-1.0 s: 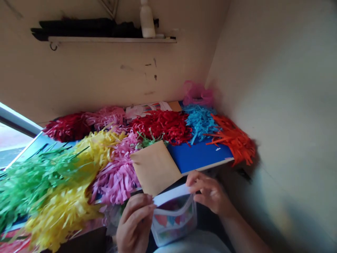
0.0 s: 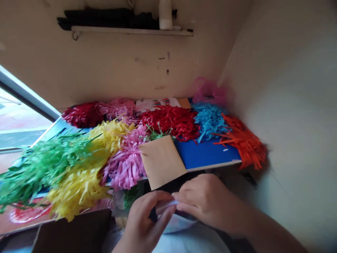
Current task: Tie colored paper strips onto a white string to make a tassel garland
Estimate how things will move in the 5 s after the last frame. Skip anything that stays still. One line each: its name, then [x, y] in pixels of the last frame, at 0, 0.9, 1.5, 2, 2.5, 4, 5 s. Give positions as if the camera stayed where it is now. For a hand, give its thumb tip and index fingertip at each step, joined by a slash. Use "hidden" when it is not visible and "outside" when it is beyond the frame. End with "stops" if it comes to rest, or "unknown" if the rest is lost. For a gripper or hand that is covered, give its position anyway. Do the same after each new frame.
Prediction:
white tassel garland package: [174, 218] [169, 226] [183, 224] [200, 219] [216, 225] [216, 226] [192, 211]
left hand: [170, 210]/[170, 202] [165, 214]/[167, 211] [184, 197]/[172, 189] [184, 190]/[188, 176] [197, 196]/[213, 189] [191, 214]/[208, 203] [175, 189]/[183, 185]
right hand: [179, 207]/[177, 204] [174, 214]/[167, 212] [191, 189]/[189, 184] [199, 201]/[196, 177] [207, 210]/[199, 175] [210, 220]/[198, 191] [207, 185]/[204, 185]

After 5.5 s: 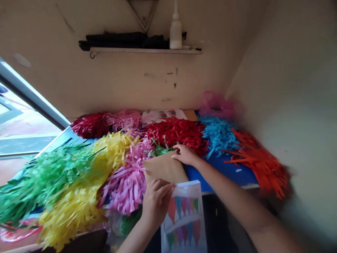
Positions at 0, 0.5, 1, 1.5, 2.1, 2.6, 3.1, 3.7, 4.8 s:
white tassel garland package: [183, 219] [180, 214] [180, 214] [182, 217] outside [240, 248] [239, 250] [229, 235] outside
tan cardboard sheet: [166, 169] [174, 171] [174, 173] [173, 169] [168, 177] stops
left hand: [172, 188]/[177, 186] [169, 158]/[170, 159] [171, 159]/[172, 164] [173, 159]/[174, 149] outside outside/[246, 248] outside outside outside
right hand: [173, 156]/[172, 149] [184, 158]/[180, 152] [180, 160]/[174, 160] [194, 183]/[200, 154] outside outside outside outside unknown

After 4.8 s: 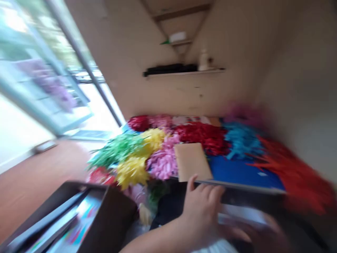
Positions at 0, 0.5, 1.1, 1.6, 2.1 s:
white tassel garland package: [240, 219] [89, 215] [83, 219] [78, 222] [78, 222]
clear plastic bag: [136, 231] [136, 231] [137, 236] [137, 239] [134, 248]
left hand: [244, 233]/[221, 192] [79, 223]/[93, 210] [165, 190]/[166, 188] [154, 211]/[152, 210] [137, 211]/[137, 213]

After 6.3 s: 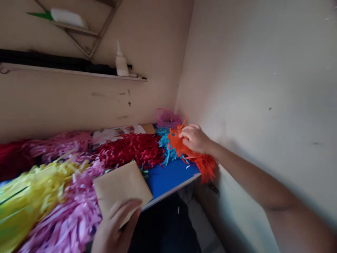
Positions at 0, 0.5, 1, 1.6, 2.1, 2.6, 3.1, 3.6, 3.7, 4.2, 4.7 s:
tan cardboard sheet: [122, 190] [122, 190] [122, 190] [122, 190] [122, 190] [122, 190] [108, 138] [130, 139] stops
orange fringed paper tassel: [180, 142] [168, 197] [129, 206] [163, 185] [153, 191] [158, 190] [158, 188] [155, 188] [155, 187] [152, 190] [152, 189]
left hand: [142, 207]/[144, 197] [153, 188]/[158, 187] [108, 217]/[111, 210] [157, 192]/[163, 186] [161, 198]/[164, 189] [163, 198]/[164, 191] [163, 200]/[164, 191] [149, 201]/[158, 194] [147, 198]/[154, 195] [140, 189]/[140, 191] [140, 187]/[138, 190]
right hand: [185, 139]/[180, 140] [174, 220]/[160, 217] outside/[102, 215] [198, 159]/[199, 155] [128, 168]/[125, 168] [123, 158]/[119, 157] [125, 130]/[124, 131] [163, 198]/[158, 193] [167, 189]/[162, 190] [163, 180]/[165, 184] [164, 181]/[165, 184]

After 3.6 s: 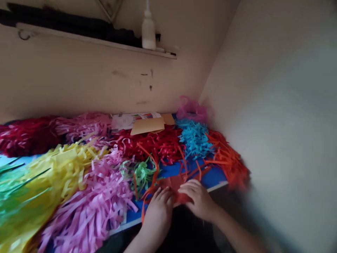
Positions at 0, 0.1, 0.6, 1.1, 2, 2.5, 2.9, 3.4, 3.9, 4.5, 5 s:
orange fringed paper tassel: [175, 188] [175, 188] [170, 189] [170, 188] [170, 184] [169, 184] [168, 182] [172, 180] [160, 187] [169, 185] [169, 187]
left hand: [168, 202]/[177, 196] [166, 199]/[174, 196] [158, 186]/[157, 187] [158, 183]/[155, 185] [159, 190]/[164, 189] [161, 184]/[158, 191] [162, 182]/[158, 189] [171, 185]/[169, 186] [143, 190]/[150, 182] [157, 191]/[157, 192] [158, 187]/[156, 193]
right hand: [184, 203]/[179, 196] [188, 192]/[183, 192] [183, 180]/[184, 185] [184, 181]/[185, 185] [184, 186]/[180, 186] [178, 179]/[183, 182] [177, 177]/[183, 180] [178, 177]/[179, 181] [177, 180]/[176, 184] [182, 181]/[183, 183] [181, 183]/[185, 184]

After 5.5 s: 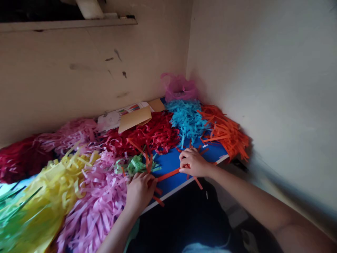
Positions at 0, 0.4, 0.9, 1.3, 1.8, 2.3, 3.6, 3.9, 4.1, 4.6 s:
orange fringed paper tassel: [168, 175] [167, 175] [165, 174] [168, 175] [168, 174] [169, 236] hidden [162, 248] outside outside
left hand: [155, 179]/[155, 183] [155, 179]/[161, 177] [160, 175]/[164, 176] [158, 180]/[158, 181] [162, 179]/[168, 176] [165, 242]/[177, 235] unknown
right hand: [179, 170]/[184, 170] [178, 168]/[177, 167] [169, 170]/[170, 171] [177, 168]/[179, 169] [173, 168]/[176, 171] [174, 245]/[177, 242] [181, 146]/[180, 146] [188, 143]/[186, 139] [180, 175]/[180, 174] [169, 229]/[170, 230]

